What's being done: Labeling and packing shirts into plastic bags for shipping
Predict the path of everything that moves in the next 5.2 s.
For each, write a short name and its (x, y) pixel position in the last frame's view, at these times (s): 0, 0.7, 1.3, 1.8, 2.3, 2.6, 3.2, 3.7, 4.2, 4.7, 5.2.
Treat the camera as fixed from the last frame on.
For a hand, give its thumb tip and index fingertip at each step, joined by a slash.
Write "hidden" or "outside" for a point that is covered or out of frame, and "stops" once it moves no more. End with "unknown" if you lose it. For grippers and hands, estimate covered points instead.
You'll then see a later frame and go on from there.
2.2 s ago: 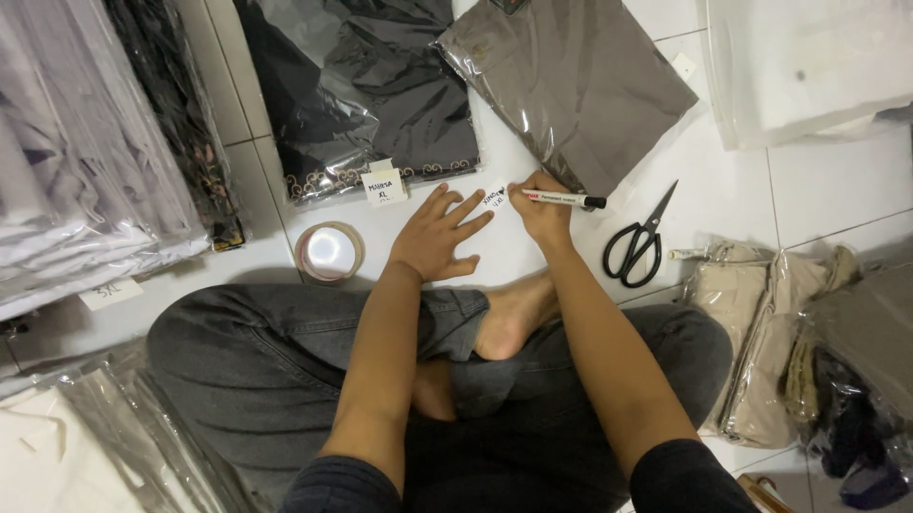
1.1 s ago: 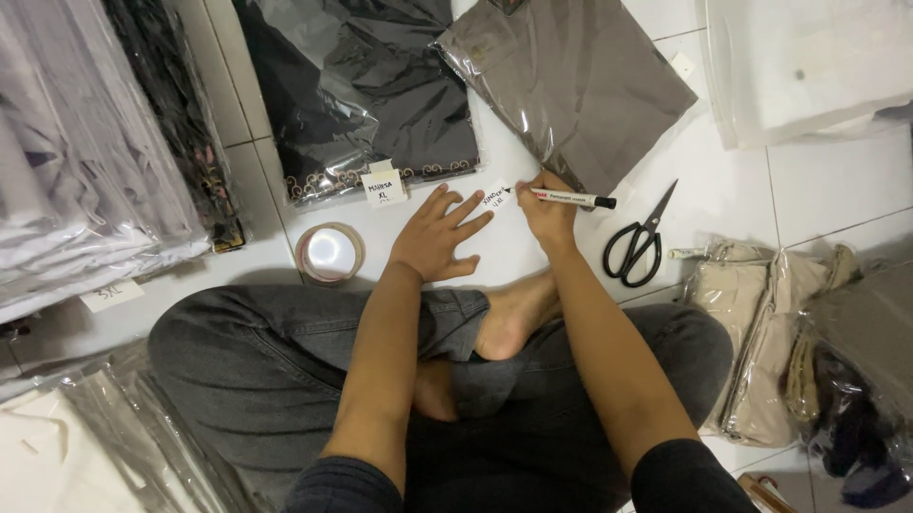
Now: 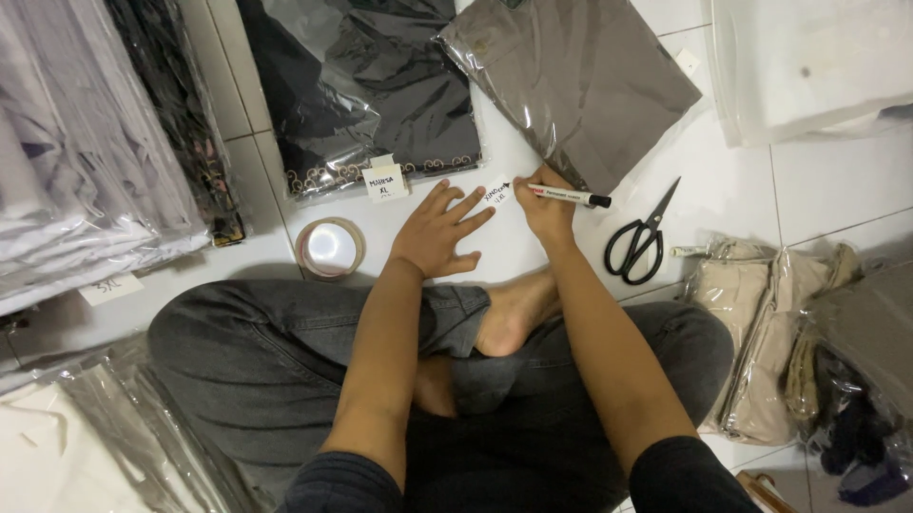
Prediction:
white marker with black cap: (569, 195) (581, 194) (629, 286) (651, 296) (589, 309) (646, 320) (586, 335) (589, 314) (566, 297) (513, 304) (515, 309)
left hand: (478, 253)/(492, 208) (477, 254)/(491, 209) (477, 252)/(491, 203) (470, 248)/(460, 207) (511, 291)/(507, 286) (447, 251)/(466, 257) (482, 275)/(485, 262) (506, 294)/(501, 277) (480, 268)/(484, 255) (442, 259)/(430, 247) (330, 248)/(329, 248)
right hand: (519, 185)/(530, 196) (531, 179)/(534, 197) (580, 242)/(600, 238) (615, 225)/(609, 195) (517, 251)/(552, 241) (588, 257)/(610, 232) (549, 265)/(534, 272) (543, 260)/(534, 272) (512, 270)/(526, 269) (652, 214)/(661, 211) (666, 205)/(669, 203)

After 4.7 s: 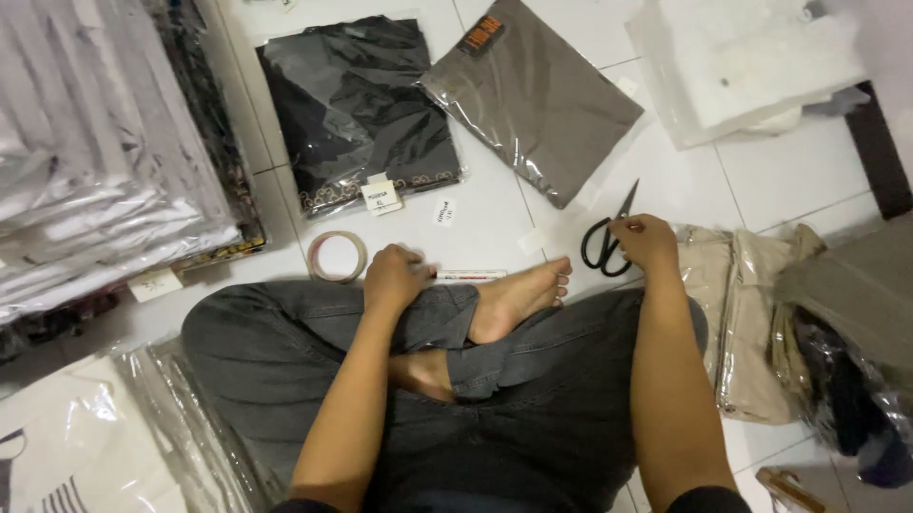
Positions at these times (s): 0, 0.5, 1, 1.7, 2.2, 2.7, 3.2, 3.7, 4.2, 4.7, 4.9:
masking tape roll: (337, 256) (337, 258) (429, 260) (489, 282) (483, 290) (477, 294) (476, 296) (453, 320) (452, 314) stops
left hand: (428, 271)/(419, 264) (339, 270)/(338, 272) (421, 266)/(423, 255) (461, 299)/(467, 272) (471, 293)/(475, 285) (457, 281)/(457, 293) (448, 287)/(446, 298) (453, 282)/(444, 284) (444, 280)/(434, 285) (461, 316)/(440, 256) (469, 321)/(451, 265)
right hand: (612, 229)/(623, 228) (618, 217)/(624, 217) (515, 274)/(512, 236) (505, 267)/(497, 242) (500, 269)/(484, 253) (488, 274)/(473, 264) (483, 285)/(483, 285) (465, 303)/(485, 311) (462, 294)/(466, 298) (571, 241)/(574, 227) (591, 235)/(627, 225)

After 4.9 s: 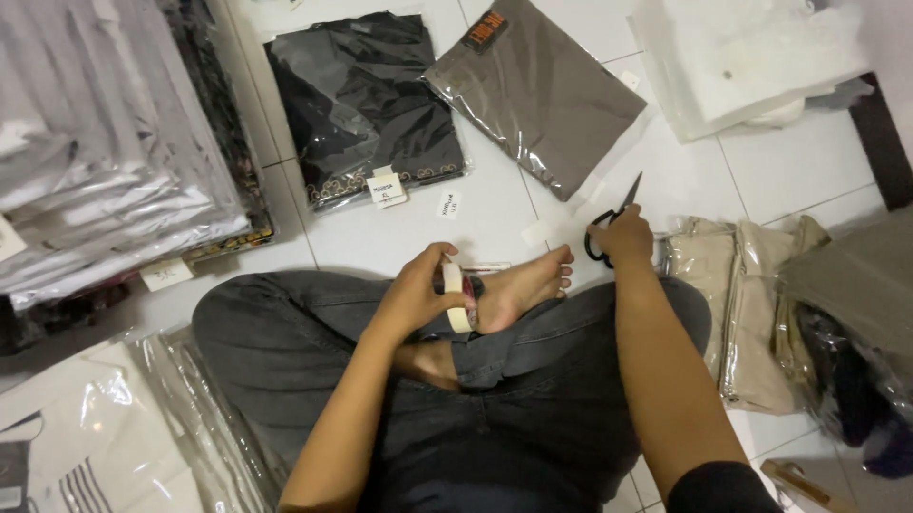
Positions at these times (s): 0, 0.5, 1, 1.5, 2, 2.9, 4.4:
masking tape roll: (458, 296) (443, 313) (436, 321) (432, 323) (437, 324) (448, 326) (456, 323)
black scissors: (615, 224) (606, 239) (555, 303) (523, 299) stops
left hand: (473, 308)/(454, 254) (475, 310)/(466, 277) (477, 331)/(474, 279) (477, 332)/(475, 283) (481, 333)/(480, 279) (483, 334)/(480, 277) (485, 337)/(482, 269)
right hand: (592, 228)/(628, 218) (606, 235)/(609, 234) (590, 359)/(549, 282) (552, 343)/(520, 277) (540, 323)/(523, 281) (544, 321)/(524, 279) (534, 320)/(515, 284)

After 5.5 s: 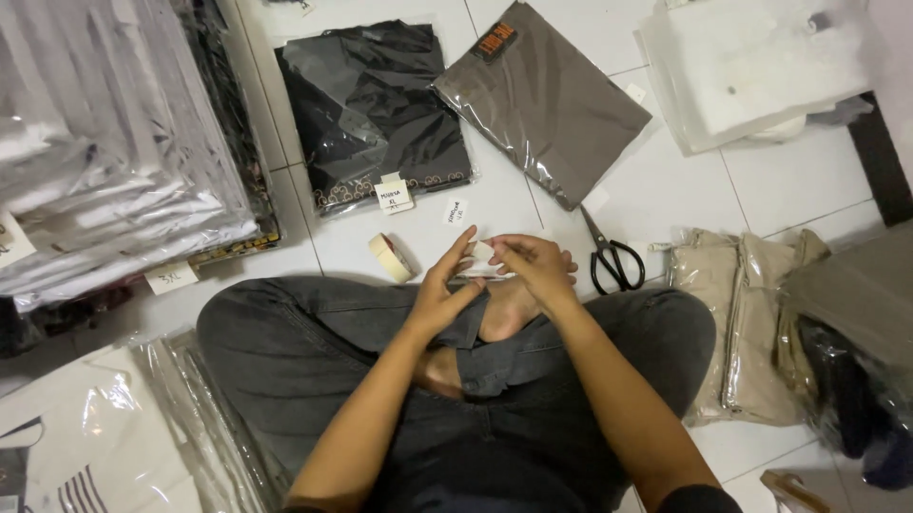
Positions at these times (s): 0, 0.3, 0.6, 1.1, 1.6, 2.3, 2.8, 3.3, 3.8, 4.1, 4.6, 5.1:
handwritten white paper label: (455, 212) (455, 212) (455, 212) (462, 227) (468, 236) (495, 261) (496, 268) (498, 271) (497, 268) (497, 270) (491, 262) (487, 268)
left hand: (484, 283)/(474, 228) (493, 293)/(482, 233) (473, 235)/(438, 213) (464, 242)/(455, 223) (463, 250)/(454, 233) (481, 264)/(482, 250) (486, 269)/(486, 256) (491, 271)/(487, 256) (487, 264)/(487, 259) (487, 264)/(488, 259) (478, 255)/(481, 250) (479, 250)/(480, 245)
right hand: (497, 248)/(494, 241) (498, 258)/(496, 252) (513, 245)/(513, 240) (519, 243)/(520, 241) (519, 249)/(519, 246) (510, 249)/(511, 246) (502, 258)/(501, 252) (500, 259)/(499, 252) (504, 257)/(506, 225) (497, 259)/(505, 227) (505, 259)/(508, 232) (502, 265)/(502, 233)

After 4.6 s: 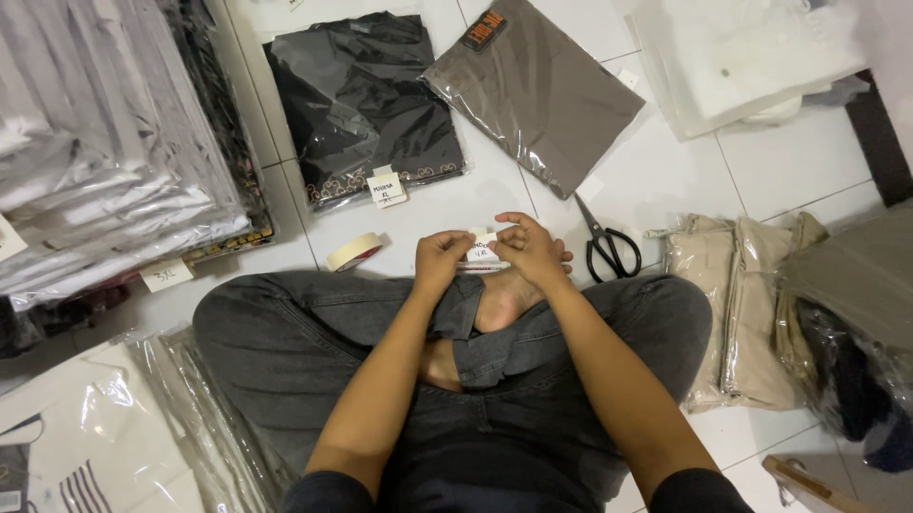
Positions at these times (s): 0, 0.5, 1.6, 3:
handwritten white paper label: (481, 249) (476, 255) (614, 163) (604, 169)
left hand: (469, 243)/(471, 238) (469, 238)/(470, 234) (471, 235)/(472, 231) (559, 171)/(520, 131)
right hand: (496, 247)/(498, 220) (493, 253)/(493, 221) (625, 158)/(631, 152) (632, 160)/(631, 169)

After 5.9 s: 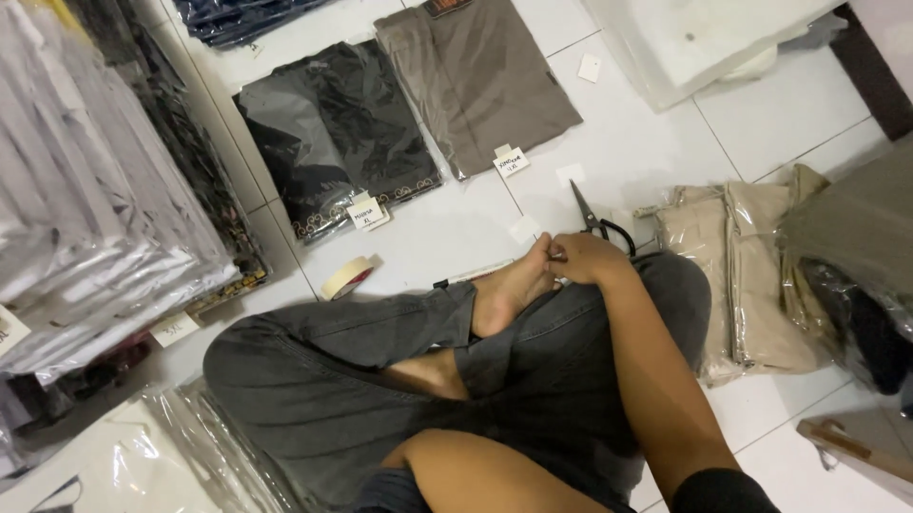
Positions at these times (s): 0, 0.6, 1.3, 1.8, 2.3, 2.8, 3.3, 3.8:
bagged olive green shirt: (862, 235) (862, 235) outside (889, 258) (709, 213) (529, 299) (524, 294) (525, 283)
left hand: outside (553, 288)/(549, 270) (499, 319)/(497, 275) (508, 310)/(502, 273) (495, 274)/(508, 260) (447, 304)/(458, 273) (449, 365)/(424, 320) (435, 383)/(422, 340)
right hand: (551, 268)/(558, 258) (582, 215)/(582, 214) (912, 282)/(876, 285) (858, 331)/(849, 344) (656, 299)/(659, 301) (493, 389)/(497, 381) (575, 403)/(580, 337) (623, 365)/(607, 354)

